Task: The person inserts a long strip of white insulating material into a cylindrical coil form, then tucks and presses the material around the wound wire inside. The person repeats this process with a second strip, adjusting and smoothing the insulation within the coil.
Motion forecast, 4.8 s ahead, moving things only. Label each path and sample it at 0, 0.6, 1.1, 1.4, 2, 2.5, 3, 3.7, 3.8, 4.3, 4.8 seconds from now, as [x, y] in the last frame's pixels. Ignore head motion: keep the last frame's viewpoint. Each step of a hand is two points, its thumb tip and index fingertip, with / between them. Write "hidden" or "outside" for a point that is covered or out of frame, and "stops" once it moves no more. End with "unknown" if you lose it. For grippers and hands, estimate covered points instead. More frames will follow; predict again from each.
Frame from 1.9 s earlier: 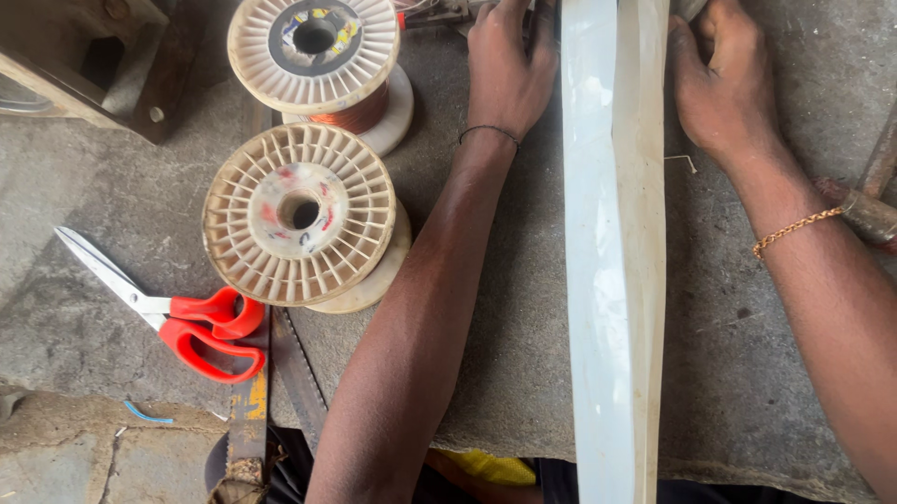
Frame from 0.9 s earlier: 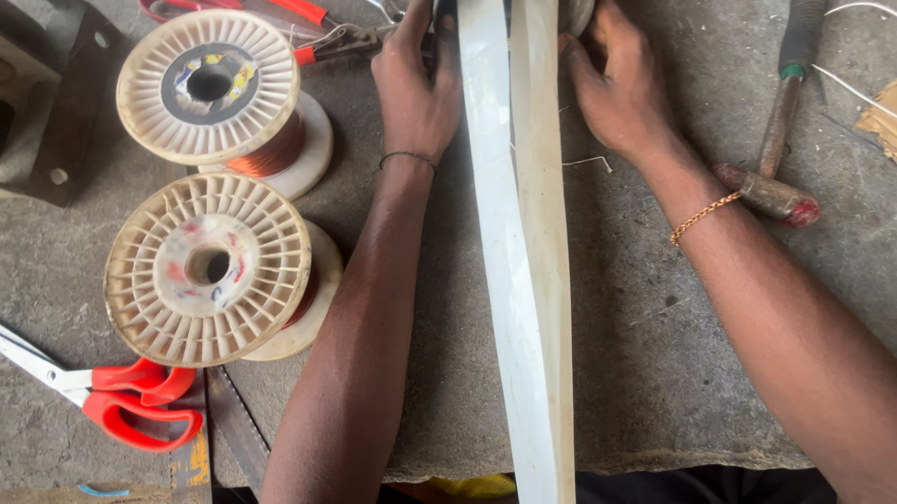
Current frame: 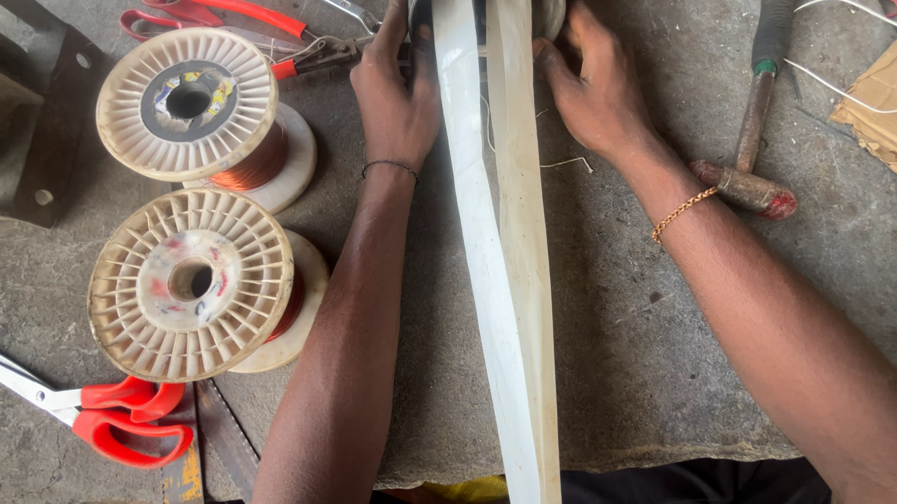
metal cylindrical motor stator with blue band: [488, 17] [485, 20] outside [482, 10] [486, 10] outside outside outside outside outside outside
right hand: [537, 48]/[539, 17] [538, 47]/[538, 28] [533, 45]/[538, 29] [536, 49]/[540, 38] [536, 53]/[543, 33] [534, 51]/[532, 36] [533, 53]/[532, 37] [535, 53]/[538, 45] [536, 50]/[535, 40] stops

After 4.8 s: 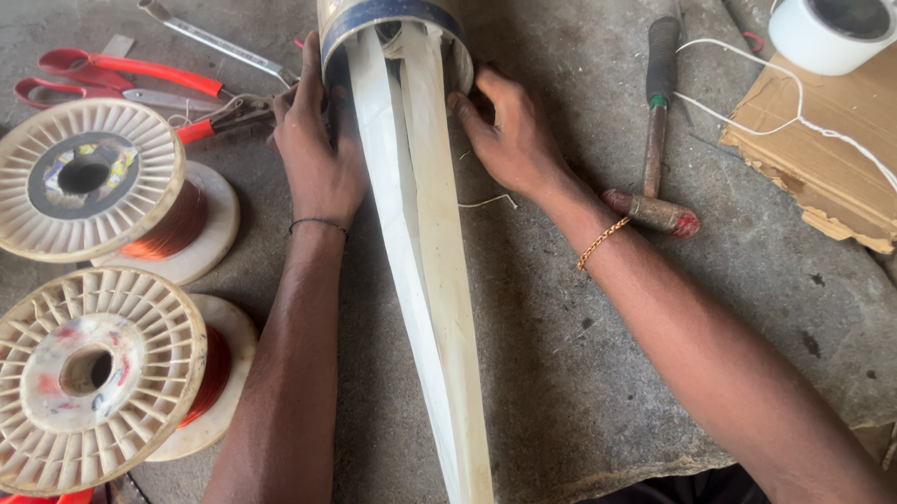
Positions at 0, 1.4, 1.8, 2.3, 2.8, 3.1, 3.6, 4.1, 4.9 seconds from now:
right hand: [452, 99]/[448, 85] [451, 100]/[456, 88] [451, 101]/[457, 91] [452, 100]/[458, 92] [452, 100]/[459, 94] [451, 100]/[457, 92] [451, 101]/[458, 94] [448, 99]/[461, 98] [449, 95]/[455, 91]

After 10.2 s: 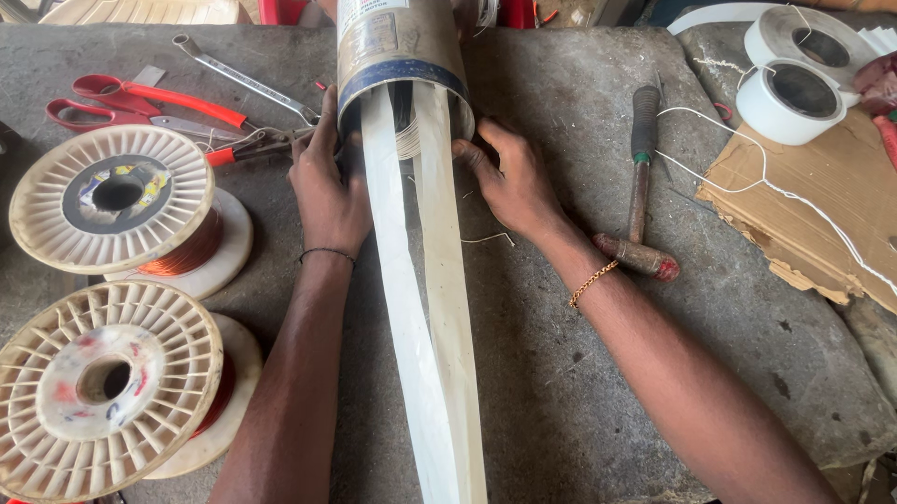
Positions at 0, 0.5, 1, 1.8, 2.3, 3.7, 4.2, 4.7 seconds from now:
metal cylindrical motor stator with blue band: [401, 67] [401, 72] [413, 62] [417, 65] [413, 70] [406, 81] [399, 81] [406, 97]
glossy white insulation strip: [402, 297] [402, 297] [402, 297] [402, 297] [402, 297] [402, 297] [418, 309] [435, 292]
left hand: [360, 137]/[327, 89] [364, 150]/[328, 91] [353, 143]/[323, 86] [348, 142]/[323, 85] [353, 141]/[322, 86] [355, 135]/[326, 90] [359, 150]/[349, 114] [414, 152]/[397, 180]
right hand: [456, 144]/[463, 144] [452, 148]/[452, 136] [453, 152]/[457, 146] [448, 154]/[455, 153] [451, 152]/[455, 148] [396, 171]/[393, 117] [411, 173]/[394, 119] unknown

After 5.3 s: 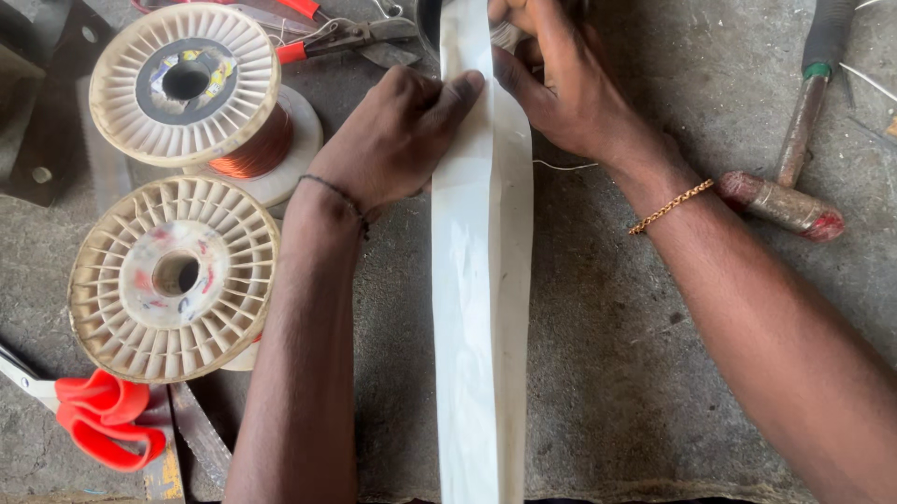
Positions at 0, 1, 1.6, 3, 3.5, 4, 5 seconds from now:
metal cylindrical motor stator with blue band: [484, 14] [484, 14] [484, 14] [484, 14] [484, 14] outside outside
glossy white insulation strip: [467, 259] [516, 279] [592, 277] [587, 309] [600, 309] [580, 332] [580, 332]
off-white insulation strip: [516, 259] [516, 259] [516, 259] [516, 259] [516, 259] [516, 259] [470, 249]
left hand: [484, 78]/[449, 141] [433, 16]/[418, 71] [463, 48]/[458, 94] [475, 85]/[456, 83] [473, 68]/outside [497, 74]/outside [502, 59]/[517, 15]
right hand: [492, 63]/[501, 10] [506, 69]/[489, 7] [654, 10]/[658, 30] [589, 50]/[579, 117] [590, 49]/[566, 107] [572, 53]/outside [527, 73]/[538, 131]

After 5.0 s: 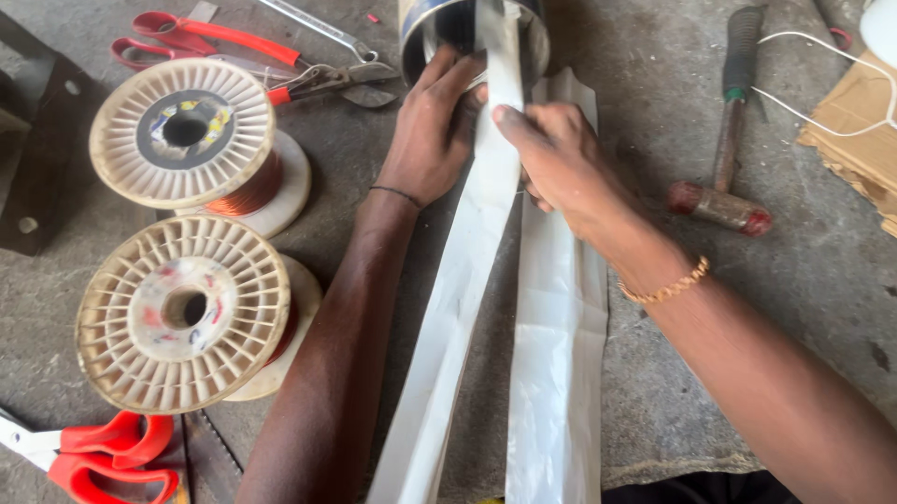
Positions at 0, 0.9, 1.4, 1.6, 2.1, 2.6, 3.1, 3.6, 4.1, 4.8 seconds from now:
metal cylindrical motor stator with blue band: [474, 35] [500, 33] [478, 7] [482, 2] [485, 25] [493, 34] stops
glossy white insulation strip: [561, 301] [561, 301] [561, 301] [561, 301] [561, 301] [561, 301] [561, 301] [561, 301] [561, 301] [626, 314]
off-white insulation strip: [467, 259] [450, 266] [471, 272] [500, 266] [536, 265] [538, 269] [545, 282] [558, 308] [787, 282] [685, 167]
left hand: [473, 97]/[484, 61] [478, 112]/[490, 69] [483, 107]/[492, 58] [493, 109]/[487, 47] [492, 118]/[494, 41] [490, 93]/[497, 32] [490, 95]/[497, 28] [485, 87]/[497, 29] [522, 112]/[517, 48] [531, 112]/[496, 42]
right hand: [496, 109]/[509, 157] [477, 139]/[504, 191] [510, 125]/[515, 120] [528, 132]/[536, 126] [541, 136]/[546, 164] [540, 135]/[539, 161] [537, 144]/[556, 188] [558, 219]/[562, 227] [785, 197]/[772, 224] [666, 229]/[669, 173]

